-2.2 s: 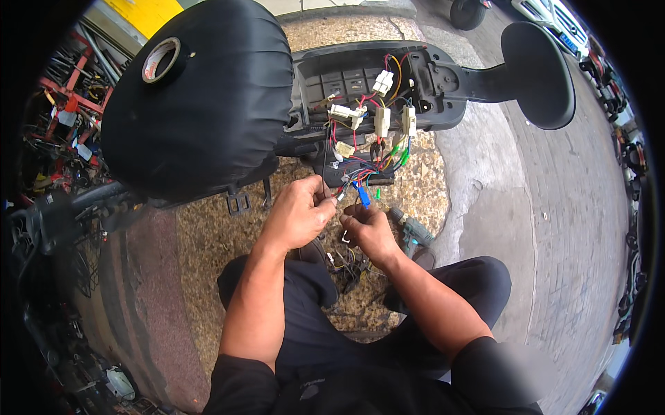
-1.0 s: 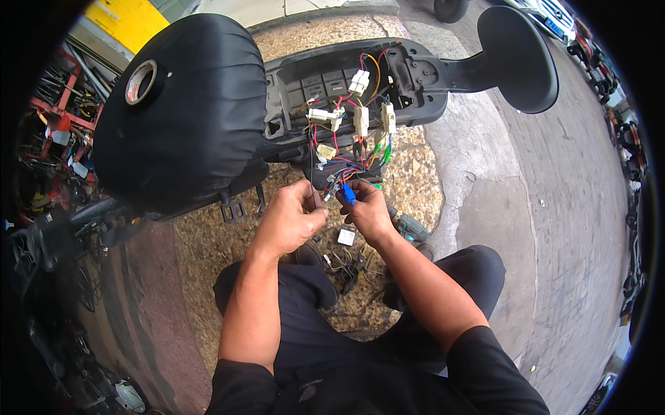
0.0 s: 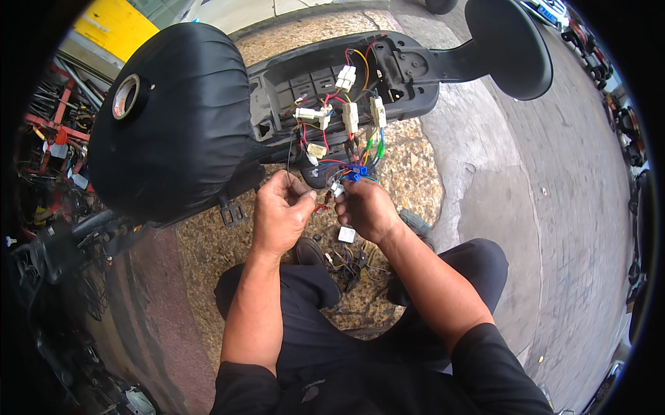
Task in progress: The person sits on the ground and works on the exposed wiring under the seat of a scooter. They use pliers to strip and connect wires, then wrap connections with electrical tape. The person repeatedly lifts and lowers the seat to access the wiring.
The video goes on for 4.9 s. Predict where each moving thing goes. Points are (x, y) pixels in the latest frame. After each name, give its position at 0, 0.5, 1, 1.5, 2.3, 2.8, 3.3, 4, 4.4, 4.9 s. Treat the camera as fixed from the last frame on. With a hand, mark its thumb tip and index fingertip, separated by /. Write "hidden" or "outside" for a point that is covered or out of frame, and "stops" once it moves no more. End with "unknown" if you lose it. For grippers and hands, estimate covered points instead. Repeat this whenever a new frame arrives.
black controller with colored wire bundle and blue connectors: (346, 172) (342, 175) (341, 170) (338, 171) (344, 177) (346, 175) (356, 201) (353, 194) (349, 186) (349, 179)
thin black wire: (289, 178) (289, 179) (290, 182) (296, 180) (306, 178) (309, 177) (331, 174) (335, 175) (327, 175) (317, 179)
left hand: (314, 194)/(304, 194) (315, 192)/(305, 193) (290, 178)/(289, 183) (300, 183)/(298, 185) (309, 184)/(308, 189) (314, 185)/(313, 190) (335, 179)/(332, 185) (340, 177)/(339, 180) (328, 176)/(319, 155) (317, 182)/(323, 172)
right hand: (346, 182)/(342, 185) (336, 189)/(333, 198) (336, 190)/(335, 196) (333, 194)/(334, 202) (345, 195)/(366, 186) (352, 187)/(353, 195) (362, 158)/(363, 195) (356, 146)/(352, 187) (352, 164)/(357, 196) (372, 159)/(363, 193)

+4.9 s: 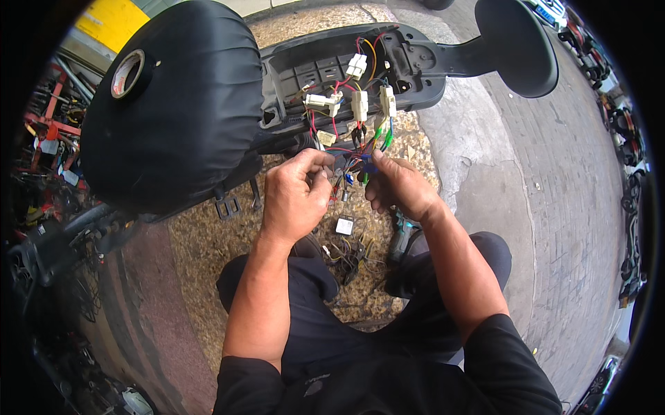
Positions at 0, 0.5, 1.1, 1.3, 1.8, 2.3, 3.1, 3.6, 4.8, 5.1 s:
thin black wire: (323, 168) (323, 167) (339, 169) (343, 167) (344, 167) (342, 164) (329, 171) (339, 180) (324, 160) (314, 149)
large metal scissors: hidden hidden hidden hidden hidden hidden (351, 259) (352, 265) (365, 235) (368, 247)
left hand: (323, 171)/(329, 161) (320, 173)/(326, 163) (334, 171)/(337, 161) (338, 170)/(340, 163) (338, 171)/(340, 163) (337, 169)/(338, 163) (326, 175)/(326, 166) (325, 182)/(325, 166) (318, 164)/(317, 153) (313, 152)/(309, 160)
right hand: (377, 150)/(366, 184) (342, 181)/(341, 180) (369, 158)/(362, 173) (367, 150)/(359, 172) (362, 145)/(357, 173) (357, 143)/(355, 171) (356, 238)/(361, 236) (362, 271)/(364, 272) (390, 236)/(388, 237) (410, 282)/(410, 273)

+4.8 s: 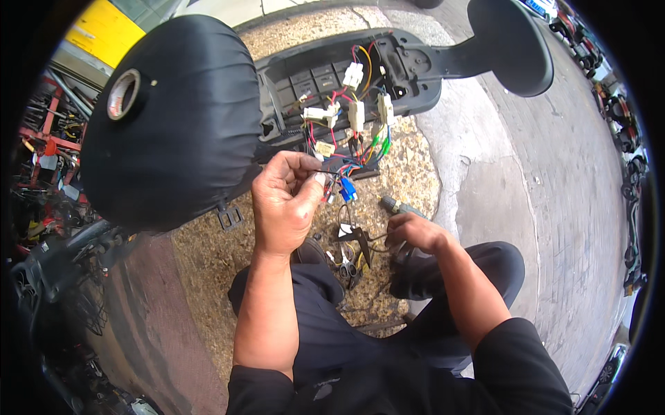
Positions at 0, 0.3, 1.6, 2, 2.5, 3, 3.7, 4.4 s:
thin black wire: (324, 171) (314, 160) (284, 173) (286, 172) (268, 182) (276, 186) (287, 185) (290, 183)
large metal scissors: (368, 241) (372, 253) (370, 228) (343, 236) (348, 252) (351, 243) (353, 237) (356, 242)
left hand: (318, 175)/(317, 165) (313, 163)/(309, 171) (289, 170)/(296, 177) (290, 171)/(296, 175) (274, 179)/(280, 187) (281, 184)/(291, 189) (292, 185)/(298, 193) (293, 183)/(297, 189)
right hand: (393, 240)/(391, 241) (414, 285)/(414, 277) (422, 264)/(371, 227) (357, 269)/(344, 252) (366, 272)/(358, 263) (360, 259)/(346, 243) (376, 245)/(338, 241) (342, 266)/(341, 251)

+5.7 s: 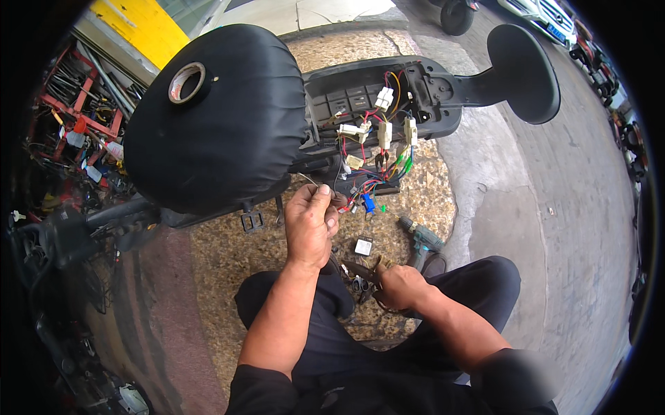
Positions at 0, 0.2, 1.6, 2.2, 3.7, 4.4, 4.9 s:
thin black wire: (317, 186) (338, 189) (383, 214) (394, 235) (389, 216) (388, 217) (383, 213)
left hand: (324, 186)/(327, 196) (347, 193)/(347, 204) (383, 219)/(382, 227) (397, 238)/(393, 249) (383, 221)/(388, 224) (384, 222)/(387, 226) (377, 222)/(378, 227)
right hand: (379, 290)/(385, 280) (383, 295)/(379, 285) (386, 212)/(393, 209) (408, 192)/(412, 195) (390, 209)/(397, 208) (394, 207)/(397, 205) (392, 203)/(389, 200)

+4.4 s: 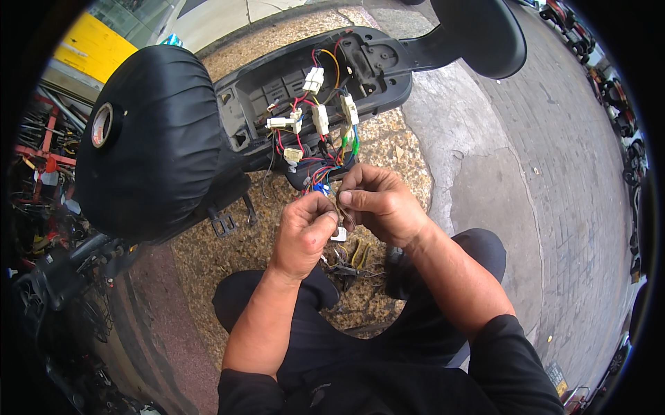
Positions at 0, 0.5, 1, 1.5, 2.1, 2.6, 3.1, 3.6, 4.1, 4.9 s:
thin black wire: (338, 207) (334, 204) (311, 203) (308, 198) (306, 200) (311, 201) (340, 214) (345, 215) (339, 218) (344, 214)
left hand: (335, 214)/(338, 217) (331, 213)/(331, 219) (310, 206)/(309, 215) (303, 200)/(305, 209) (302, 201)/(303, 209) (311, 202)/(311, 212) (336, 219)/(334, 228) (342, 221)/(342, 228) (335, 222)/(333, 226) (337, 223)/(334, 229)
right hand: (342, 196)/(346, 193) (341, 192)/(338, 188) (353, 205)/(339, 175) (339, 210)/(336, 197) (353, 230)/(351, 225) (374, 165)/(374, 173) (365, 208)/(359, 197) (353, 218)/(353, 215) (372, 210)/(365, 201) (357, 209)/(350, 194)

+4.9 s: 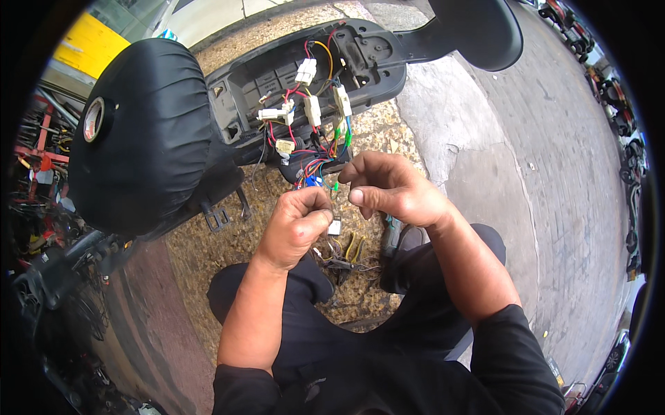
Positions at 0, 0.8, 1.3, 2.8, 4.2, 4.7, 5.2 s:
thin black wire: (337, 206) (341, 197) (340, 198) (340, 189) (334, 187) (337, 176) (338, 183)
left hand: (329, 215)/(326, 222) (327, 203)/(327, 210) (317, 183)/(339, 201) (335, 201)/(331, 211) (319, 198)/(316, 205) (311, 182)/(323, 209) (323, 191)/(321, 199)
right hand: (350, 200)/(343, 186) (348, 183)/(352, 187) (347, 197)/(350, 198) (348, 173)/(355, 186) (347, 166)/(357, 182) stops

